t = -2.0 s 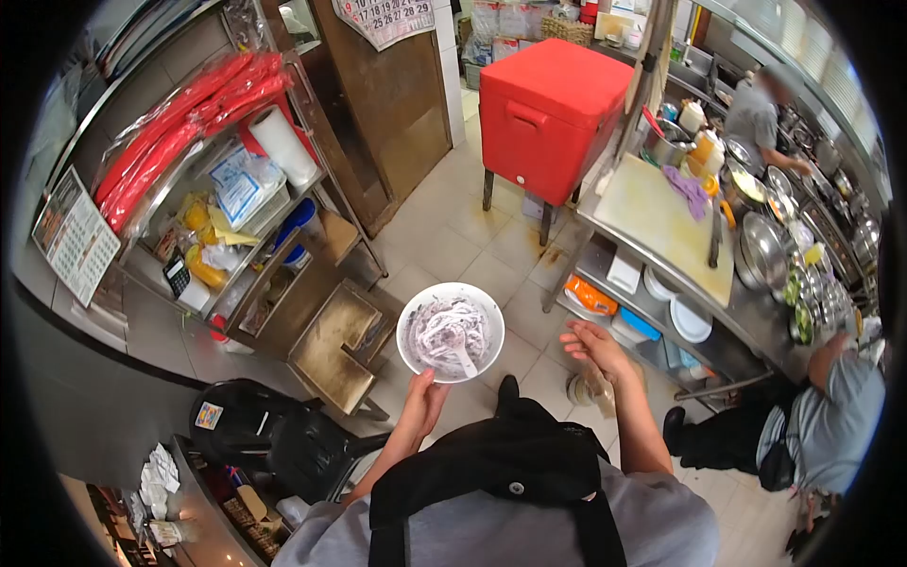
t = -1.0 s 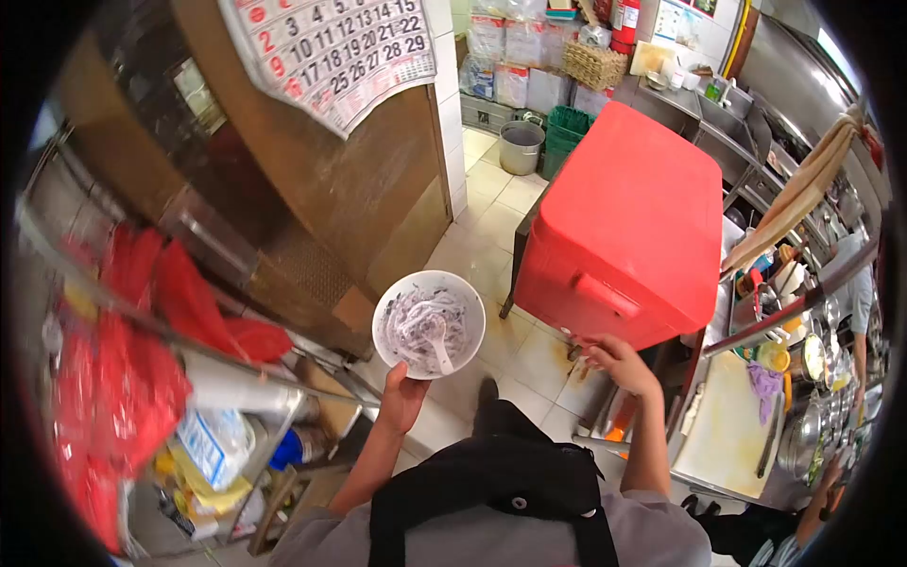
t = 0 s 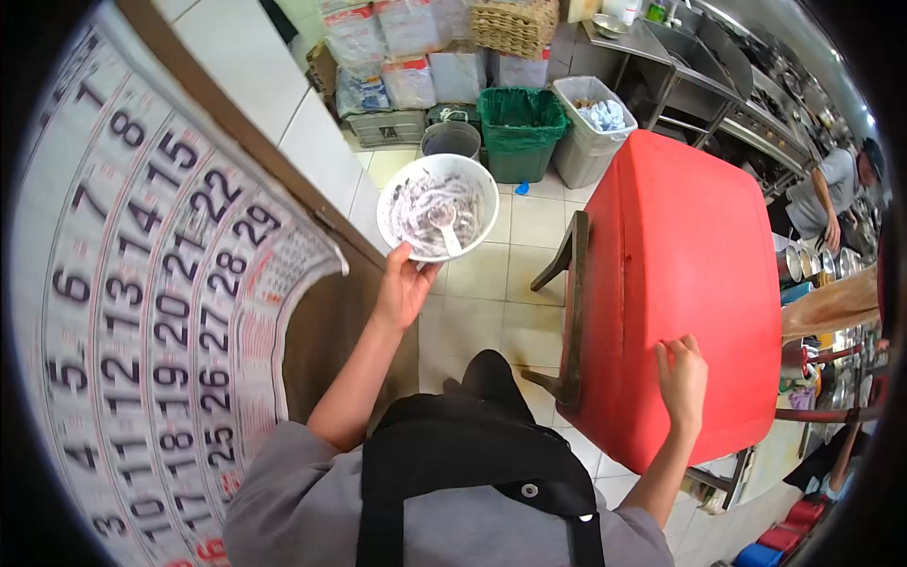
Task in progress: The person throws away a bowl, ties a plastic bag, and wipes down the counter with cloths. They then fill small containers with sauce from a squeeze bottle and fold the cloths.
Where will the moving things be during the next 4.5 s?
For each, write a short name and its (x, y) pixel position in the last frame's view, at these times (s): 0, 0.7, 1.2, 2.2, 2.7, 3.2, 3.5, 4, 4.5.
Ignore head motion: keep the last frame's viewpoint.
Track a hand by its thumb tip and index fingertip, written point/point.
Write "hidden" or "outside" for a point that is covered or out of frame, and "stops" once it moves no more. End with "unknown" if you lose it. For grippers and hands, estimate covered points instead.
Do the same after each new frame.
white bowl with spoon: (438, 208) (399, 83) (368, 67) (395, 94) (397, 100) (393, 98) (390, 95) (386, 86) (383, 66)
white bowl with spoon: hidden hidden hidden (600, 93) (670, 186) (681, 234) (639, 238) (395, 60) (346, 40)
left hand: (405, 243)/(420, 226) (388, 117)/(394, 114) (368, 95)/(373, 99) (486, 136)/(488, 157) (679, 204)/(679, 226) (686, 250)/(684, 270) (655, 237)/(651, 259) (438, 94)/(420, 116) (357, 76)/(339, 87)
right hand: (664, 346)/(667, 353) (466, 86)/(463, 86) (404, 58)/(397, 67) (388, 91)/(383, 107) (389, 97)/(383, 114) (392, 97)/(381, 113) (392, 92)/(378, 109) (394, 83)/(381, 98) (381, 68)/(370, 77)

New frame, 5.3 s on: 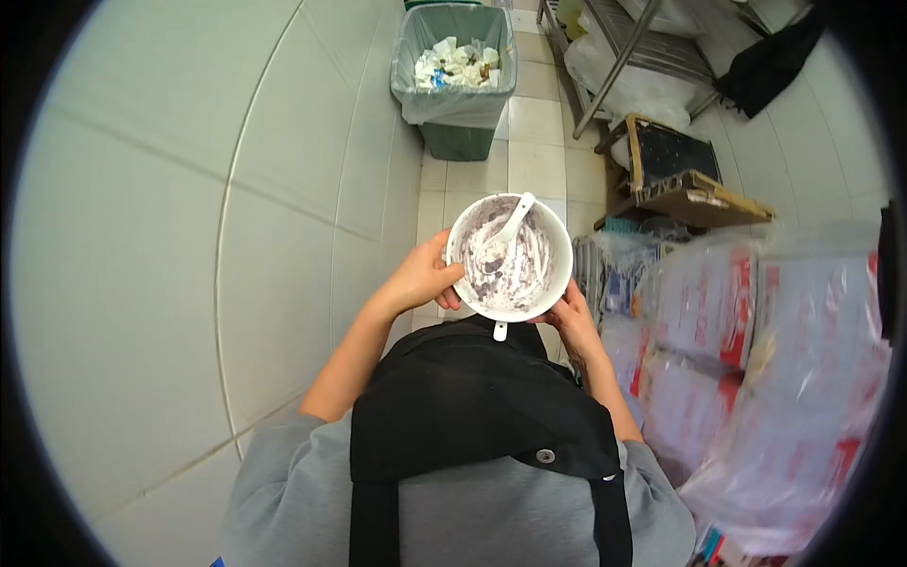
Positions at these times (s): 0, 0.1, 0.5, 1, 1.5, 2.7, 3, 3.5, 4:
white bowl with spoon: (506, 318) (526, 275) (540, 80) outside outside outside outside hidden hidden
white bowl with spoon: (509, 257) (529, 203) (522, 28) outside outside outside outside hidden hidden
left hand: (462, 270)/(462, 235) (473, 235)/(470, 197) (484, 82)/(474, 69) outside outside outside outside (531, 84)/(542, 88) (579, 398)/(552, 415)
right hand: (545, 291)/(547, 266) (561, 250)/(561, 226) (565, 76)/(555, 66) outside outside outside outside (451, 69)/(455, 71) (428, 214)/(434, 201)

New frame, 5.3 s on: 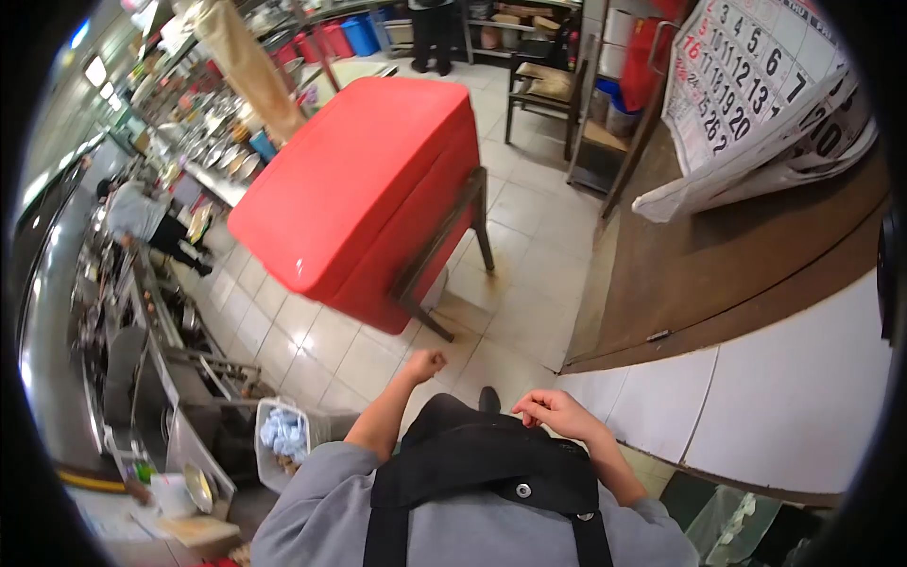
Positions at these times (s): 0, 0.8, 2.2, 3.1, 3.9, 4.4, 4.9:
left hand: (439, 364)/(441, 362) (514, 223)/(513, 226) (503, 37)/(504, 42) (443, 25)/(446, 27) (428, 0)/(429, 1) outside outside
right hand: (523, 407)/(516, 414) (537, 240)/(534, 242) (555, 57)/(558, 63) (499, 24)/(495, 28) (473, 2)/(468, 5) (475, 14)/(473, 19) (466, 4)/(466, 8)

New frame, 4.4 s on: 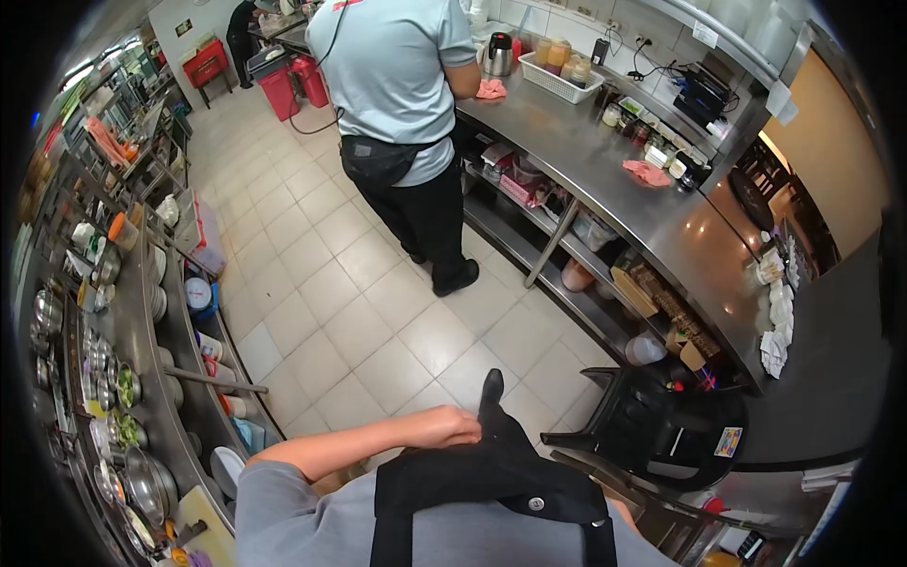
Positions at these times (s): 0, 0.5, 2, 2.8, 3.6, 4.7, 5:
left hand: (476, 443)/(475, 439) (516, 347)/(513, 349) (217, 288)/(220, 273) (206, 309)/(208, 313) (216, 208)/(217, 212) (262, 131)/(261, 133) (258, 130)/(257, 134)
right hand: (556, 508)/(544, 506) (576, 358)/(569, 364) (416, 327)/(423, 334) (294, 227)/(297, 229) (293, 141)/(295, 144) (363, 23)/(383, 13) (372, 18)/(379, 20)

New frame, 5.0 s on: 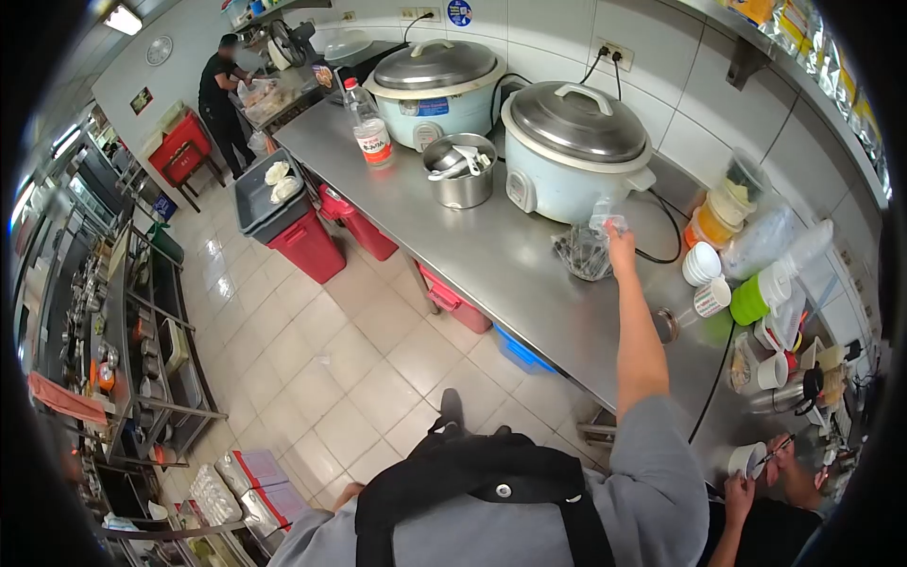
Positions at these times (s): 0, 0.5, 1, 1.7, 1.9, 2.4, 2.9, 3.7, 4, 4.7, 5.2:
clear plastic bag with dark contents: (587, 247) (554, 247) (543, 300) (548, 297) (575, 290) (535, 296) (533, 269) (538, 282) (526, 305) (519, 315) (525, 288)
left hand: (367, 488)/(364, 487) (488, 291)/(480, 247) (546, 280)/(549, 272) (534, 289)/(541, 273) (543, 284)/(542, 271) (539, 281)/(548, 270) (530, 267)/(532, 281) (528, 271)/(531, 262) (533, 273)/(539, 270) (518, 281)/(511, 275) (522, 276)/(522, 267)
right hand: (606, 220)/(613, 219) (587, 191)/(581, 194) (540, 281)/(549, 266) (579, 258)/(582, 253) (564, 270)/(567, 257) (555, 307)/(561, 287) (550, 265)/(539, 283) (554, 256)/(553, 256) (542, 255)/(536, 252) (522, 281)/(535, 272) (527, 276)/(540, 257)

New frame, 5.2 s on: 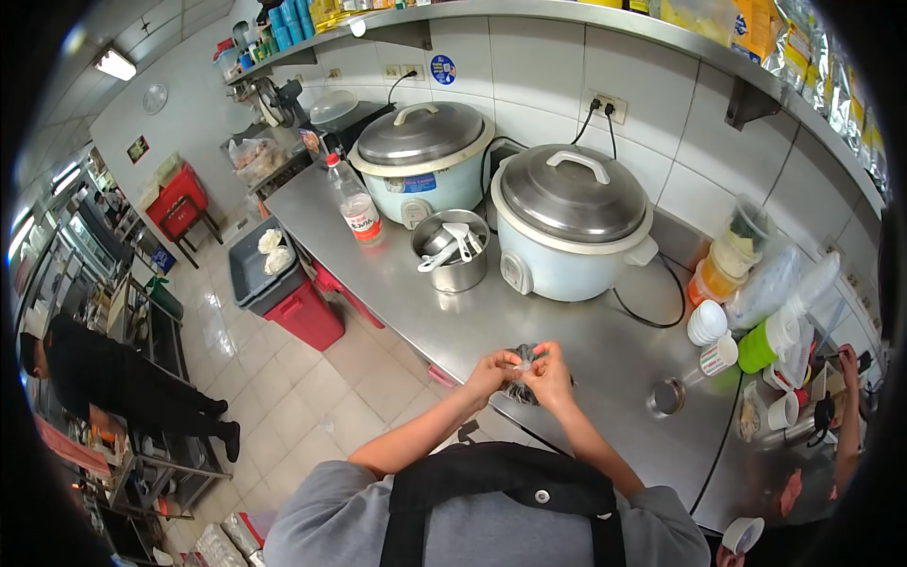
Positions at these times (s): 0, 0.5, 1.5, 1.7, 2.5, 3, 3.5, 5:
clear plastic bag with dark contents: (524, 377) (525, 379) (523, 382) (520, 382) (537, 380) (552, 383) (568, 407) (701, 428)
left hand: (520, 371)/(520, 361) (521, 374)/(517, 363) (522, 378)/(517, 366) (523, 377)/(518, 365) (533, 383)/(534, 372) (537, 386)/(544, 377) (547, 407)/(557, 394) (747, 487)/(758, 485)
right hand: (526, 372)/(538, 351) (529, 375)/(539, 357) (528, 380)/(534, 372) (532, 383)/(534, 374) (536, 388)/(540, 385) (541, 389)/(546, 388) (552, 404)/(551, 407) outside

